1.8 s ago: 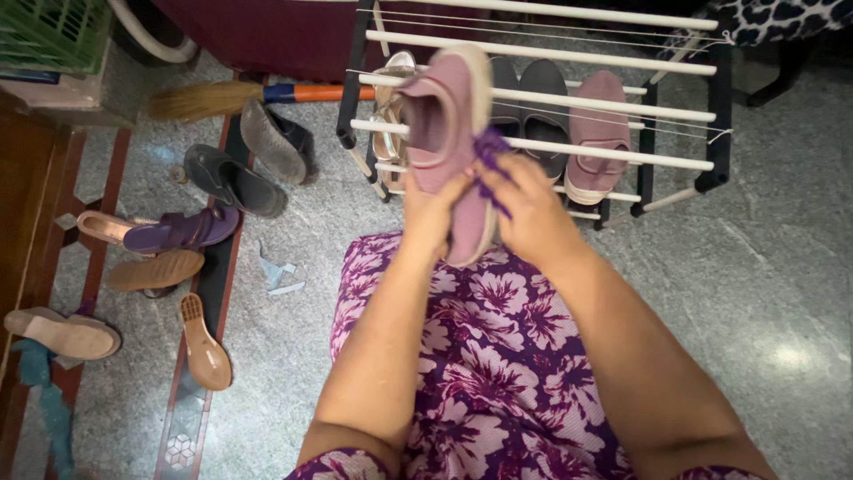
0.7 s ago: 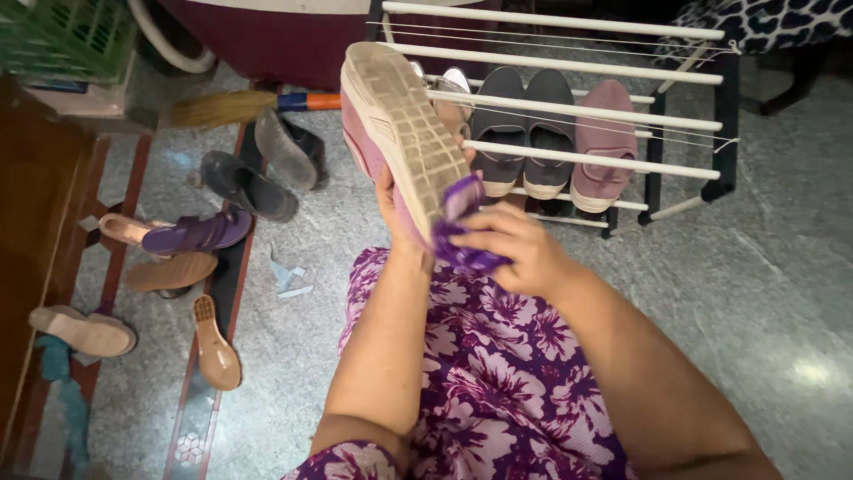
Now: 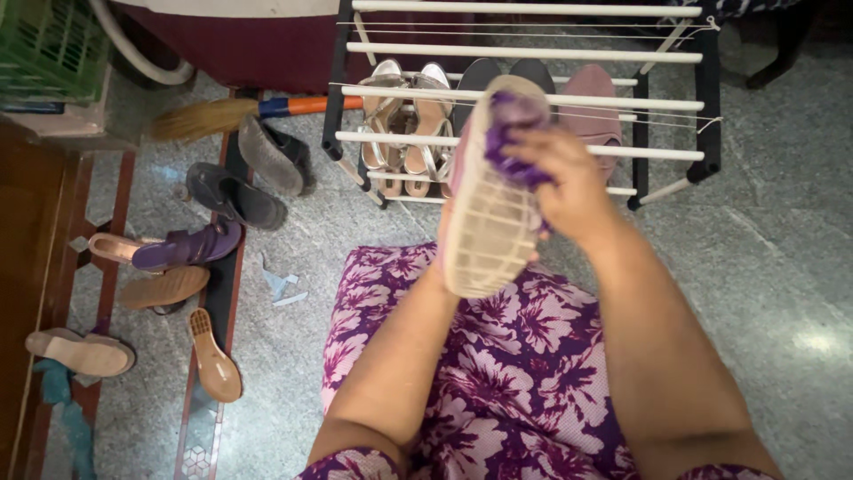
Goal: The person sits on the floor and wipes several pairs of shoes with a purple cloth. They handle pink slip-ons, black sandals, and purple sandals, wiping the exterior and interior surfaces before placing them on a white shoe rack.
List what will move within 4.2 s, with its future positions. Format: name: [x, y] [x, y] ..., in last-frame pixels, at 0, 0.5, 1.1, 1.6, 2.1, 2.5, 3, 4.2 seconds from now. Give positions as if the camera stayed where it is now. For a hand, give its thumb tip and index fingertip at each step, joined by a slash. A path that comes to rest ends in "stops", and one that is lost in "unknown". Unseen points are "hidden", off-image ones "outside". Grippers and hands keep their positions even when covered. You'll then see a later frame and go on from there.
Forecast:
pink slip-on shoe: [493, 189] [429, 149] [498, 168] [477, 217] [493, 214] [484, 206] [437, 141] [382, 159]
purple cloth: [514, 140] [453, 258] [508, 172] [494, 175] [567, 145] [537, 149] [490, 149] [461, 195]
left hand: [453, 178]/[531, 189] [401, 179]/[460, 153] [486, 221]/[484, 194] [495, 227]/[521, 212] [484, 228]/[508, 211] [477, 217]/[502, 199] [440, 173]/[451, 159] [361, 173]/[391, 148]
right hand: [545, 173]/[510, 148] [493, 281]/[459, 269] [534, 189]/[516, 165] [526, 195]/[511, 163] [587, 159]/[578, 129] [561, 166]/[547, 147] [505, 187]/[490, 149] [489, 241]/[447, 225]

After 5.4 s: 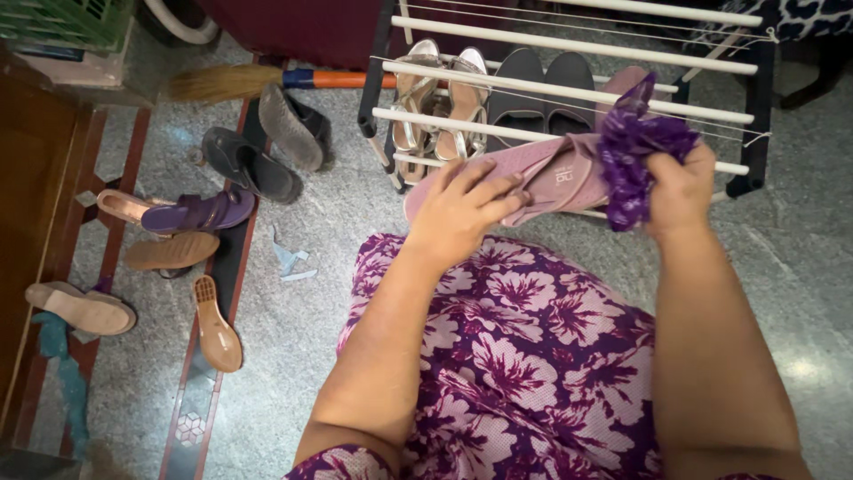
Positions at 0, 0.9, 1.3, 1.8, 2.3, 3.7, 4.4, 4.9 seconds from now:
pink slip-on shoe: [522, 183] [493, 108] [509, 135] [545, 156] [425, 96] [560, 180] [467, 110] [571, 109]
purple cloth: [637, 149] [554, 191] [605, 153] [596, 139] [507, 195] [613, 100] [539, 194] [645, 198]
left hand: [495, 210]/[525, 195] [449, 161]/[438, 128] [463, 199]/[467, 132] [499, 214]/[502, 155] [418, 169]/[396, 120] [503, 219]/[527, 167] [471, 176]/[442, 123] [545, 212]/[539, 135]
right hand: [652, 158]/[645, 131] [525, 176]/[537, 149] [615, 127]/[633, 109] [594, 142]/[607, 117] [523, 200]/[524, 180] [616, 153]/[605, 109] [513, 237]/[536, 153] [592, 216]/[657, 173]

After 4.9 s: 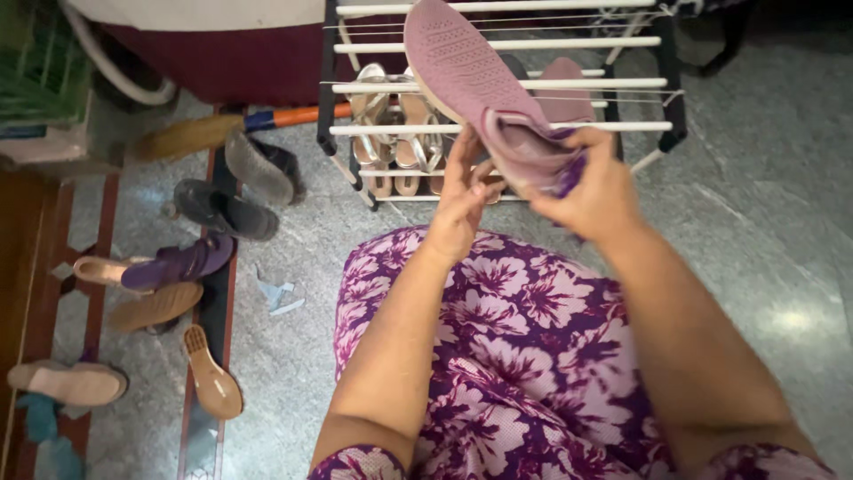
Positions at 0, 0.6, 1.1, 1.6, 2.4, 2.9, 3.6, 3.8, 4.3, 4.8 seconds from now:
pink slip-on shoe: [486, 96] [619, 195] [616, 201] [592, 144] [595, 117] [604, 118] [599, 129] stops
purple cloth: [570, 165] [678, 272] [657, 272] [614, 209] [587, 184] [572, 179] [580, 218] [601, 234] [650, 207] [378, 216]
left hand: [480, 190]/[469, 125] [573, 217]/[565, 188] [594, 207]/[593, 183] [599, 179]/[579, 149] [577, 162]/[578, 132] [541, 150]/[540, 145] [561, 160]/[559, 125] [567, 168]/[560, 149] [528, 189]/[518, 163] [236, 342]/[228, 335]
right hand: [529, 190]/[576, 141] [668, 239]/[697, 240] [655, 242]/[677, 246] [611, 202]/[631, 194] [619, 158]/[591, 154] [602, 155]/[606, 156] [596, 193]/[589, 196] [619, 215]/[610, 208] [705, 175]/[664, 165] [366, 195]/[366, 180]

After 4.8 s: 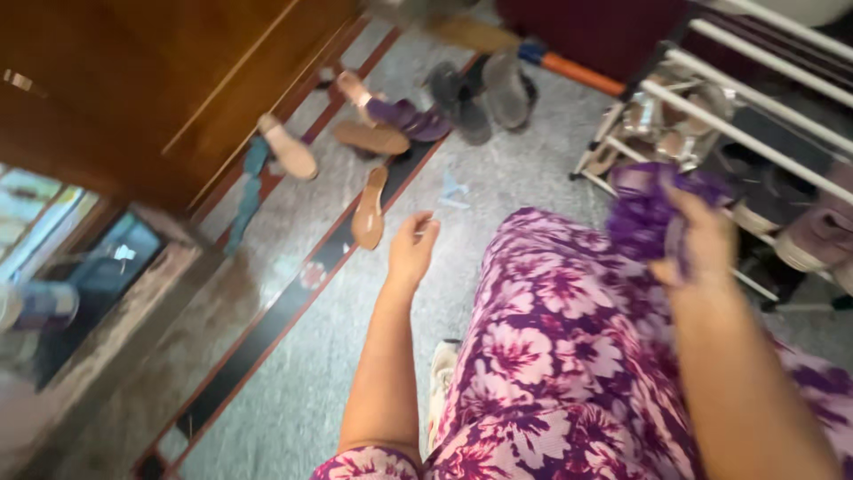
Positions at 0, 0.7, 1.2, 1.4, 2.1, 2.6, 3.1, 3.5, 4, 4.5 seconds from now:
purple cloth: [656, 213] [452, 204] [506, 160] [542, 162] [470, 173] [462, 193] [487, 177] stops
beige woven-strap sandal: [288, 147] [288, 147] [288, 147] [288, 147] [288, 147] [288, 147] [288, 147] [286, 150] [295, 132] [384, 93]
purple sandal with tan sole: [371, 139] [371, 139] [371, 139] [371, 139] [371, 139] [371, 139] [371, 139] [371, 139] [371, 139] [429, 150]
left hand: [435, 224]/[430, 215] [414, 239]/[407, 236] [395, 240]/[391, 235] [387, 236]/[384, 234] [383, 180]/[377, 181] [359, 181]/[354, 182] [338, 177]/[321, 181] [314, 165]/[286, 189] [319, 153]/[299, 148] [391, 128]/[386, 116]
right hand: [667, 188]/[672, 176] [451, 181]/[460, 177] [513, 134]/[514, 130] [553, 131]/[551, 128] [463, 154]/[467, 149] [455, 186]/[444, 172] [488, 194]/[457, 181] [488, 188]/[458, 178] [485, 187]/[455, 176] [484, 191]/[465, 184]

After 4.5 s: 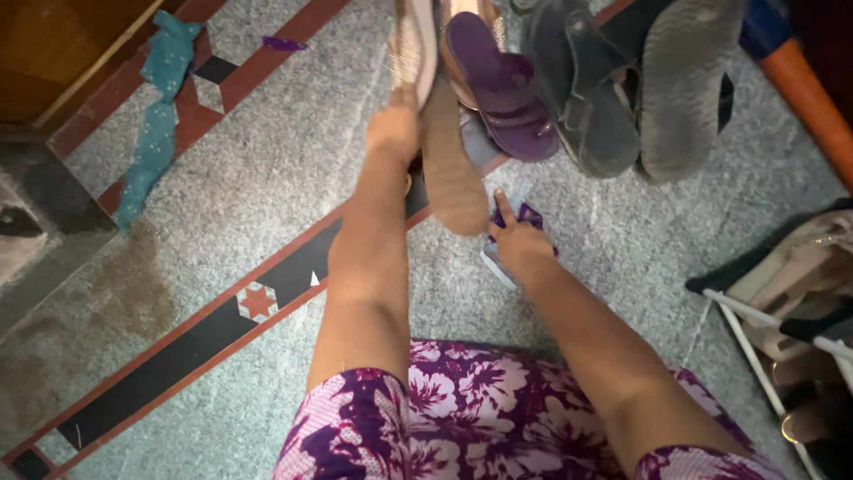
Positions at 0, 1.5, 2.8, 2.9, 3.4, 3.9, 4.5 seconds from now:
purple cloth: [524, 223] [653, 298] [651, 313] [641, 302] [724, 465] outside outside
black sandal with grey sole: [688, 83] [701, 215] [736, 269] outside stops
beige woven-strap sandal: [413, 47] [494, 193] [451, 188] stops
purple sandal with tan sole: [452, 160] [501, 303] [467, 250] [464, 242] [444, 307] stops
left hand: [407, 111]/[405, 88] [459, 266]/[465, 242] [494, 270]/[485, 243] [497, 279]/[484, 238] [497, 310]/[484, 272] [537, 432]/[530, 363] [712, 414]/[709, 381]
right hand: [507, 247]/[484, 223] [656, 244]/[698, 229] [626, 298]/[666, 257] [624, 298]/[654, 251] [710, 471]/[740, 440] outside outside/[754, 476]

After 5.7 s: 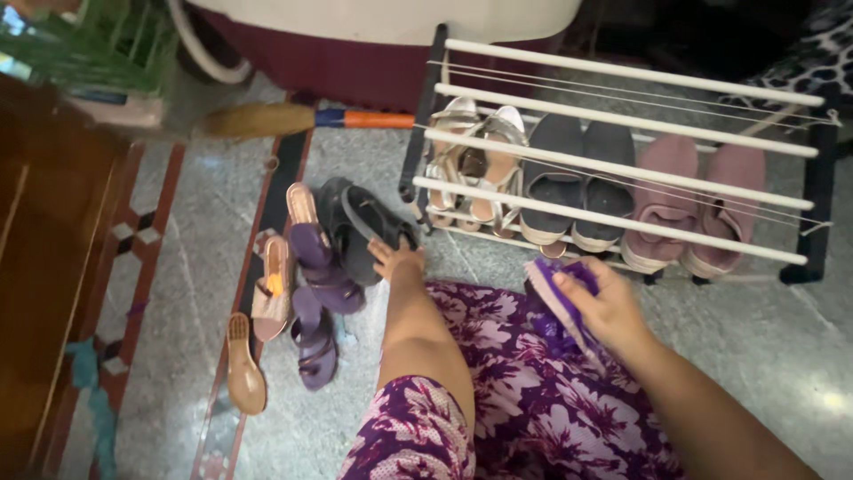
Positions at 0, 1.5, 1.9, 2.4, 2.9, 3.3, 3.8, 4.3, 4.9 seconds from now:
purple cloth: [562, 307] outside [766, 357] [757, 320] outside [738, 361] [757, 377] [763, 283] [778, 245]
black sandal with grey sole: [378, 227] outside outside outside outside outside [845, 401] [556, 313] [540, 271]
left hand: [422, 248]/[401, 234] [505, 416]/[502, 353] [608, 388]/[623, 361] [592, 333]/[593, 325] [667, 323]/[661, 266] [667, 352]/[688, 271] [623, 288]/[678, 267] [476, 266]/[503, 230] [464, 246]/[494, 212]
right hand: [560, 280]/[559, 274] [846, 380]/outside [788, 332]/[775, 292] [787, 283]/[785, 265] outside [712, 373]/[739, 336] [792, 385]/[800, 364] [787, 246]/[818, 241] [796, 206]/[823, 188]

